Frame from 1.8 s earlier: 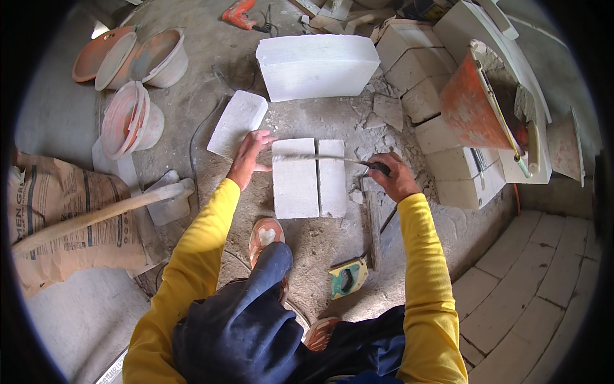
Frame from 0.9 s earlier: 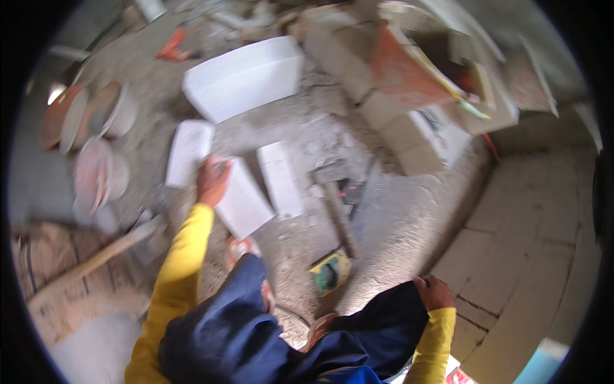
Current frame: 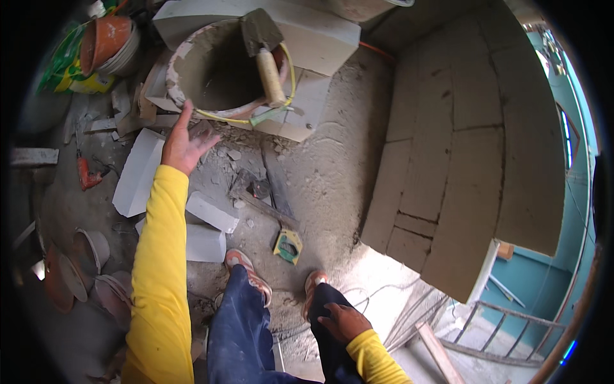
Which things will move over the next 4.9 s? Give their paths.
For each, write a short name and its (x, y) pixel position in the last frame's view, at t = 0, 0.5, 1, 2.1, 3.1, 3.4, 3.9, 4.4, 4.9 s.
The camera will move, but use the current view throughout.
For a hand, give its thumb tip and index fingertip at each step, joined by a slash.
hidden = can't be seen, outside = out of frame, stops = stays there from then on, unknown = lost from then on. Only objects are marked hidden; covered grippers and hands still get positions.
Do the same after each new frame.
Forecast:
orange mortar bucket with yellow handle: (228, 69) (228, 69) (228, 69) (239, 74) (321, 199) (394, 237) (471, 370) (504, 358) (521, 373)
wooden-handled trowel: (265, 53) (265, 53) (265, 53) (276, 41) (360, 215) (411, 306) outside hidden hidden
left hand: (189, 104)/(198, 116) outside (446, 356)/(443, 326) (215, 111)/(213, 105) (262, 252)/(250, 252) (302, 297)/(297, 276) outside/(402, 383) outside outside
right hand: (322, 321)/(330, 309) (306, 352)/(311, 346) (319, 362)/(322, 355) (284, 89)/(302, 81) (379, 257)/(379, 224) (405, 314)/(409, 285) outside outside/(503, 379) (522, 371)/(540, 347)

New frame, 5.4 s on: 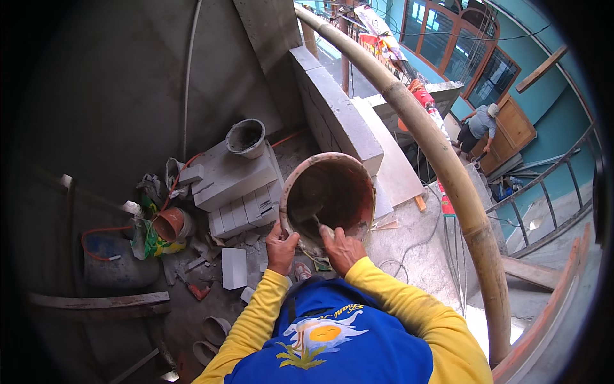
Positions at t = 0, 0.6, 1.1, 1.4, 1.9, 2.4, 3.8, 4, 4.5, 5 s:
orange mortar bucket with yellow handle: (327, 204) (316, 203) (334, 215) (338, 220) (305, 245) (303, 250) (309, 215) (311, 222) (316, 229) (317, 231)
wooden-handled trowel: (315, 218) (341, 209) (340, 225) (368, 222) (379, 206) (386, 207) (333, 247) (330, 249) (327, 226) (334, 230)
left hand: (295, 236)/(295, 220) (299, 242)/(299, 234) (310, 245)/(308, 235) (319, 247)/(317, 243) (289, 272)/(286, 268) (286, 277)/(283, 272) (308, 260)/(300, 263) (315, 253)/(307, 257) (311, 241)/(311, 245) (272, 289)/(281, 303)
right hand: (334, 242)/(326, 225) (344, 222)/(352, 219) (355, 241)/(354, 253) (380, 242)/(376, 249) (381, 230)/(390, 222) (396, 238)/(396, 224) (327, 252)/(333, 244) (328, 252)/(331, 249) (336, 234)/(338, 236) (340, 238)/(342, 241)

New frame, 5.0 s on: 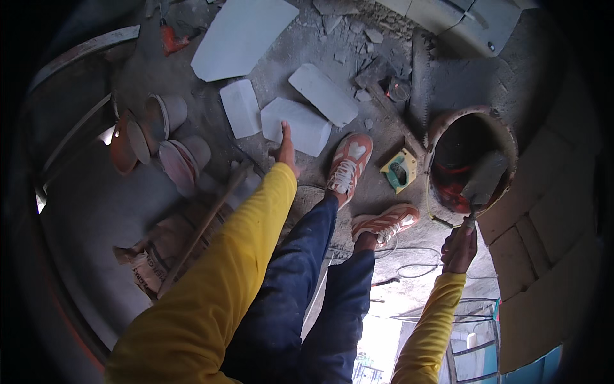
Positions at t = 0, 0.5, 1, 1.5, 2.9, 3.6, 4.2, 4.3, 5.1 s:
narrow white block piece: (323, 94) (323, 94) (322, 95) (315, 90) (400, 159) (419, 177) (414, 185) (421, 194) (455, 219)
wooden-handled trowel: (481, 192) (478, 188) (477, 188) (466, 184) (458, 188) (464, 207) (455, 205) (458, 214) (490, 247)
left hand: (285, 122)/(282, 146) (286, 111)/(276, 130) (328, 80)/(295, 89) (292, 85)/(293, 84) (379, 122)/(390, 134) (407, 121)/(415, 140) (425, 120)/(433, 146) (430, 128)/(437, 154) (459, 169)/(448, 186)
right hand: (470, 225)/(464, 219) (469, 225)/(461, 217) (467, 225)/(459, 217) (451, 217)/(447, 207) (441, 228)/(438, 220) (439, 250)/(440, 233) (431, 249)/(434, 234) (431, 256)/(437, 240) (456, 294)/(461, 272)

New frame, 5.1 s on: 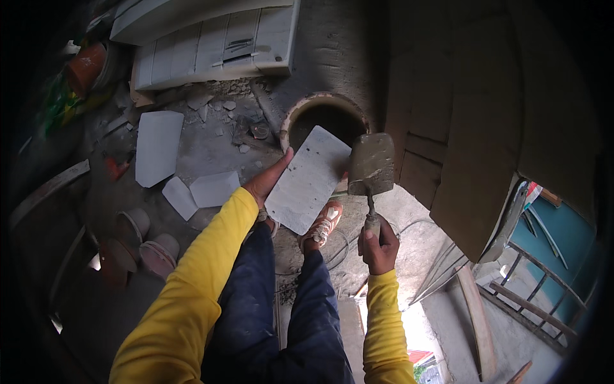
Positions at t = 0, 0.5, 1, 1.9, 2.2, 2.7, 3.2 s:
narrow white block piece: (308, 180) (303, 182) (293, 192) (300, 173) (312, 161) (321, 158) (313, 147)
wooden-handled trowel: (371, 180) (376, 181) (363, 178) (343, 207) (376, 173) (337, 195) (343, 191)
left hand: (287, 150)/(311, 165) (290, 209)/(296, 160) (278, 199)/(289, 166) (275, 140)/(308, 146) (276, 141)/(305, 146) (286, 146)/(309, 145) (271, 137)/(301, 137)
right hand: (366, 230)/(368, 215) (373, 230)/(371, 216) (363, 227)/(365, 214) (364, 235)/(367, 223) (371, 231)/(383, 209) (348, 244)/(359, 218) (356, 243)/(363, 218)

